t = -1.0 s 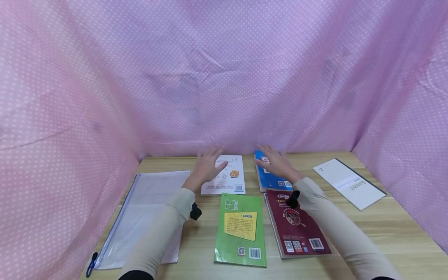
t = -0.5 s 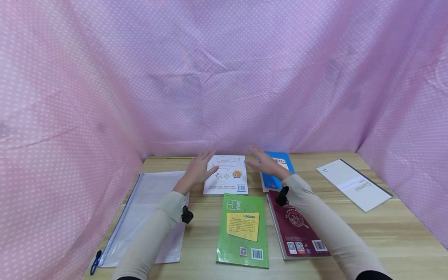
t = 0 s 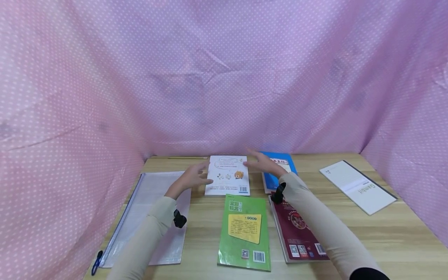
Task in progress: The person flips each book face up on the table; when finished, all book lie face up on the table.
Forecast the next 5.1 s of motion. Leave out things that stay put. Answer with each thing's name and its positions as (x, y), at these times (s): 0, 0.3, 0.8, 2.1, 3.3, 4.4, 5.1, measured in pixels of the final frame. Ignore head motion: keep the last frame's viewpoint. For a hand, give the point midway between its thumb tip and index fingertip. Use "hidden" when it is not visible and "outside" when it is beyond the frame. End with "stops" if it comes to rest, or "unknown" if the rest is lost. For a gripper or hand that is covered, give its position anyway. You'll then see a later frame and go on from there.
left hand: (209, 172) (205, 179) (205, 184) (205, 186) (205, 190) stops

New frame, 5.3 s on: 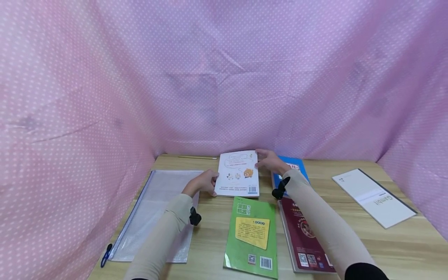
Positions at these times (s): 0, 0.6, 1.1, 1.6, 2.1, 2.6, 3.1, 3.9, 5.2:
white children's book with orange cat cover: (237, 173) (238, 172) (239, 170) (243, 170) (246, 168) (248, 166) (249, 165) (245, 165) (234, 163)
left hand: (213, 192) (215, 190) (217, 186) (222, 187) (228, 188) (231, 188) (234, 187) (239, 178) (231, 151)
right hand: (254, 159) (255, 162) (257, 161) (261, 160) (259, 155) (261, 153) (259, 151) (253, 154) (234, 158)

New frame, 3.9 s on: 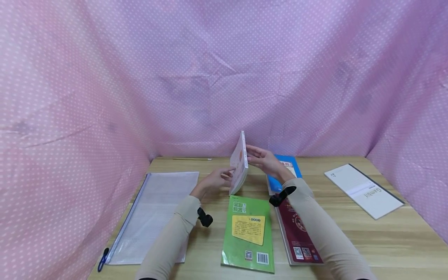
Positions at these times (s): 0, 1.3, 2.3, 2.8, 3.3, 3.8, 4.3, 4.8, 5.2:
white children's book with orange cat cover: (239, 163) (228, 162) (221, 163) (219, 164) (217, 165) (215, 166) (214, 167) (216, 168) (220, 169)
left hand: (233, 177) (224, 151) (214, 152) (209, 153) (204, 155) (199, 158) (196, 162) (196, 165) (199, 169)
right hand: (246, 153) (227, 157) (223, 165) (225, 168) (224, 170) (224, 173) (223, 174) (225, 175) (230, 175)

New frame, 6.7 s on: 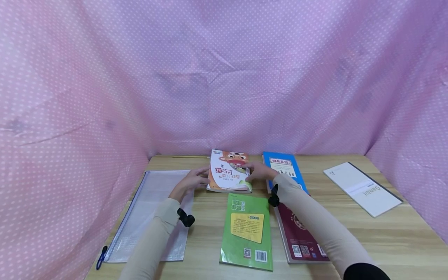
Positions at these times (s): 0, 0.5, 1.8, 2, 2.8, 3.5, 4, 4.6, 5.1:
left hand: (208, 176) (209, 177) (209, 180) (209, 180) (209, 180) (213, 173) (234, 170) (257, 175) (267, 178)
right hand: (242, 173) (242, 174) (242, 173) (241, 173) (241, 173) (244, 167) (258, 161) (283, 160) (289, 168)

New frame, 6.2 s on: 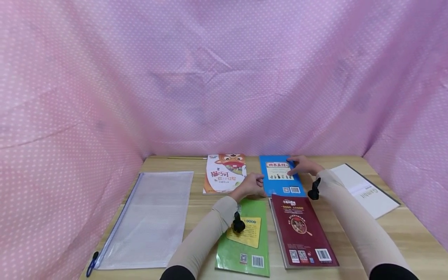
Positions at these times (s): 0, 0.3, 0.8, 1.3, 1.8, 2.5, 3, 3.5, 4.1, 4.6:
blue illustrated book: (281, 175) (281, 175) (281, 175) (281, 175) (281, 175) (281, 174) (282, 173) (281, 170) (278, 168) (273, 166)
right hand: (287, 167) (288, 165) (288, 165) (288, 164) (288, 163) (292, 166) (293, 167) (294, 163) (289, 158) (282, 154)

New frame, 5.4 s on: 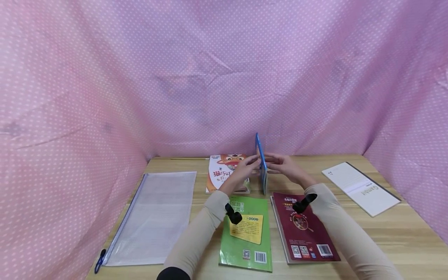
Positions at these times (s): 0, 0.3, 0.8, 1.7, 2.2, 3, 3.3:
blue illustrated book: (262, 163) (257, 163) (253, 166) (251, 167) (254, 169) (263, 170) (265, 171)
left hand: (260, 158) (254, 158) (247, 160) (239, 163) (241, 167) (249, 173) (251, 174)
right hand: (264, 160) (258, 165) (253, 171) (256, 176) (261, 178) (272, 179) (275, 179)

